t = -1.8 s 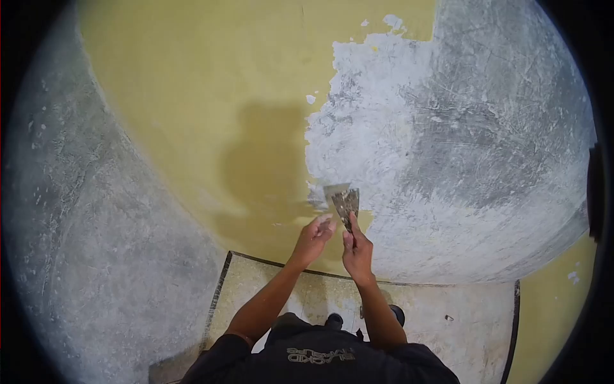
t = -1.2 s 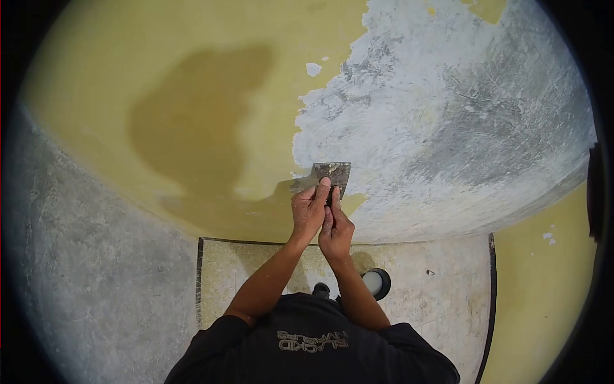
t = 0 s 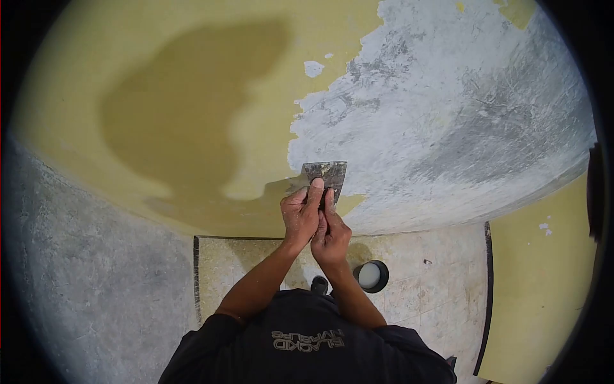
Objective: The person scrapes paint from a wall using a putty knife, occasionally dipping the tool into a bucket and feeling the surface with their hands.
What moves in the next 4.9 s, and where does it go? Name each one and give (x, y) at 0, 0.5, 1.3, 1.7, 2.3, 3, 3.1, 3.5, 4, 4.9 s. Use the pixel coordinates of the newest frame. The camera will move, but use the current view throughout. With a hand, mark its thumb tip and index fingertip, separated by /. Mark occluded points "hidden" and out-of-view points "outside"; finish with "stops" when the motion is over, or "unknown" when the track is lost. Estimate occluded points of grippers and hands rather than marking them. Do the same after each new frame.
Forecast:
metal putty knife with wooden handle: (325, 186) (326, 184) (333, 177) (320, 171) (316, 171) (316, 143) (316, 139) (326, 134) (335, 123) (342, 131)
left hand: (317, 182)/(319, 203) (318, 180)/(320, 202) (324, 174)/(321, 197) (309, 161)/(310, 193) (306, 160)/(309, 191) (306, 128)/(308, 167) (302, 126)/(306, 171) (317, 124)/(317, 163) (325, 111)/(332, 157) (328, 112)/(321, 159)
right hand: (323, 215)/(330, 192) (324, 215)/(329, 190) (335, 210)/(341, 183) (320, 207)/(326, 175) (316, 206)/(323, 175) (316, 193)/(325, 155) (314, 191)/(323, 151) (327, 191)/(336, 150) (338, 179)/(343, 138) (341, 179)/(352, 135)

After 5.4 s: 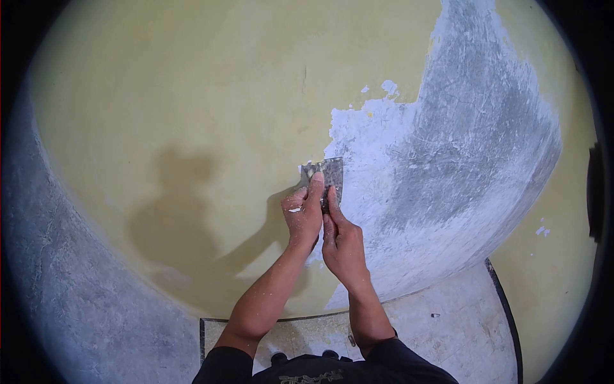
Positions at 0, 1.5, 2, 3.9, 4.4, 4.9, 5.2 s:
metal putty knife with wooden handle: (325, 186) (335, 181) (334, 165) (338, 264) (363, 322) (339, 339) (357, 284)
left hand: (316, 176)/(316, 208) (326, 171)/(329, 202) (323, 151)/(335, 175) (304, 269)/(309, 273) (342, 334)/(340, 324) (338, 343)/(341, 351) (354, 292)/(355, 302)
right hand: (329, 222)/(331, 194) (340, 217)/(341, 187) (343, 205)/(342, 174) (341, 280)/(349, 254) (362, 335)/(363, 319) (341, 356)/(347, 337) (355, 303)/(360, 286)

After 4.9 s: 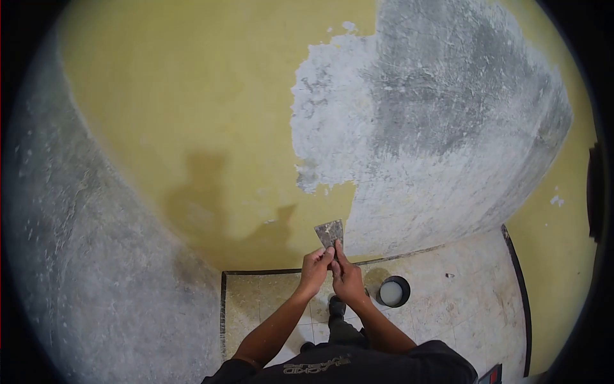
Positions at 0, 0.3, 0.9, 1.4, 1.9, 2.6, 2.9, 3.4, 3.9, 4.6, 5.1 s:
metal putty knife with wooden handle: (333, 243) (354, 200) (357, 184) (357, 186) (358, 186) (361, 175) (363, 201) (356, 186) stops
left hand: (333, 249)/(336, 258) (352, 208)/(353, 218) (356, 188)/(358, 194) (356, 184)/(355, 194) (357, 187)/(359, 195) (358, 177)/(363, 184) (362, 205)/(362, 206) (353, 185)/(355, 192) (353, 181)/(354, 190) (355, 186)/(354, 198) (355, 180)/(356, 191)
right hand: (335, 261)/(340, 240) (352, 219)/(358, 203) (357, 197)/(361, 183) (356, 198)/(359, 185) (358, 202)/(360, 189) (360, 193)/(364, 178) (363, 211)/(374, 196) (356, 201)/(362, 187) stops

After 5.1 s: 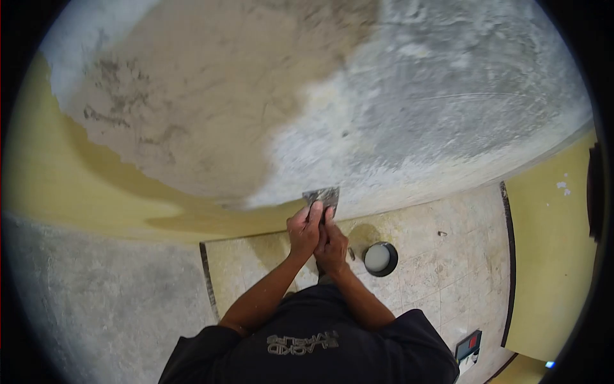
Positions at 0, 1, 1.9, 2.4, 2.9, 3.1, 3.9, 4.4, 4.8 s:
metal putty knife with wooden handle: (323, 206) (328, 193) hidden hidden (182, 5) hidden (95, 35) hidden hidden
left hand: (317, 202)/(319, 218) (252, 270)/(239, 247) unknown
right hand: (321, 228)/(328, 209) (322, 220)/(344, 183) unknown

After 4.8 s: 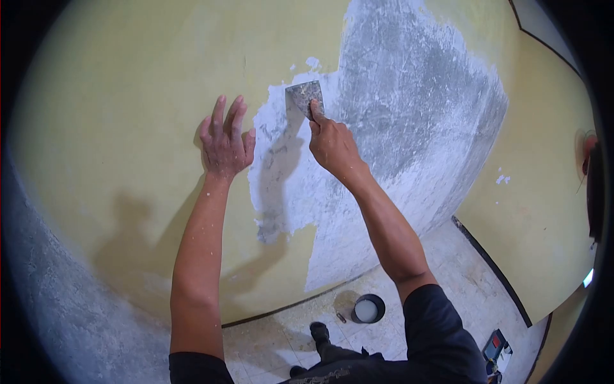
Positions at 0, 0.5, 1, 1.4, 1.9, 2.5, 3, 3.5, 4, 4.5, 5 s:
metal putty knife with wooden handle: (310, 105) (307, 99) (323, 110) (339, 89) (335, 91) (342, 71) (329, 94) (314, 113) (310, 106) (316, 72) (350, 141)
right hand: (314, 125)/(315, 106) (309, 126)/(312, 104) (327, 122)/(329, 103) (344, 111)/(344, 92) (344, 115)/(343, 98) (345, 92)/(346, 74) (335, 117)/(334, 98) (319, 130)/(316, 106) (314, 125)/(313, 103) (319, 99)/(323, 77) (358, 171)/(359, 139)

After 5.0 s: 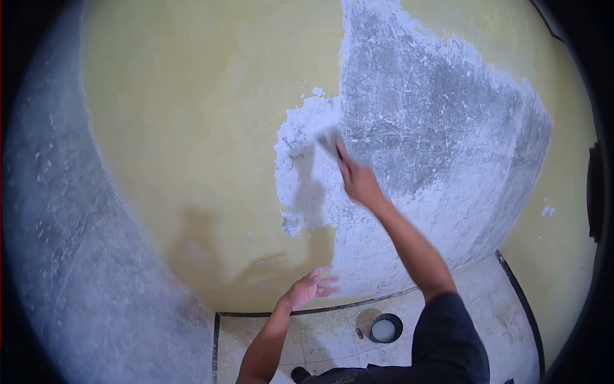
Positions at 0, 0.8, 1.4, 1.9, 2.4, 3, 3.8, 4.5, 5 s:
metal putty knife with wooden handle: (336, 149) (386, 345) (346, 327) (314, 259) (288, 237) (333, 264) (332, 207) (328, 210) (327, 215)
left hand: (325, 293)/(321, 269) (360, 366)/(345, 351) (313, 336)/(300, 321) (269, 317)/(264, 306) (271, 289)/(267, 282) (317, 274)/(314, 278) (279, 171)/(275, 161) (304, 196)/(306, 184) (302, 198)/(302, 187)
right hand: (342, 172)/(344, 147) (389, 355)/(386, 344) (348, 336)/(349, 323) (314, 270)/(319, 256) (296, 249)/(302, 224) (346, 258)/(347, 252) (334, 207)/(339, 212) (331, 215)/(335, 218) (333, 220)/(336, 223)

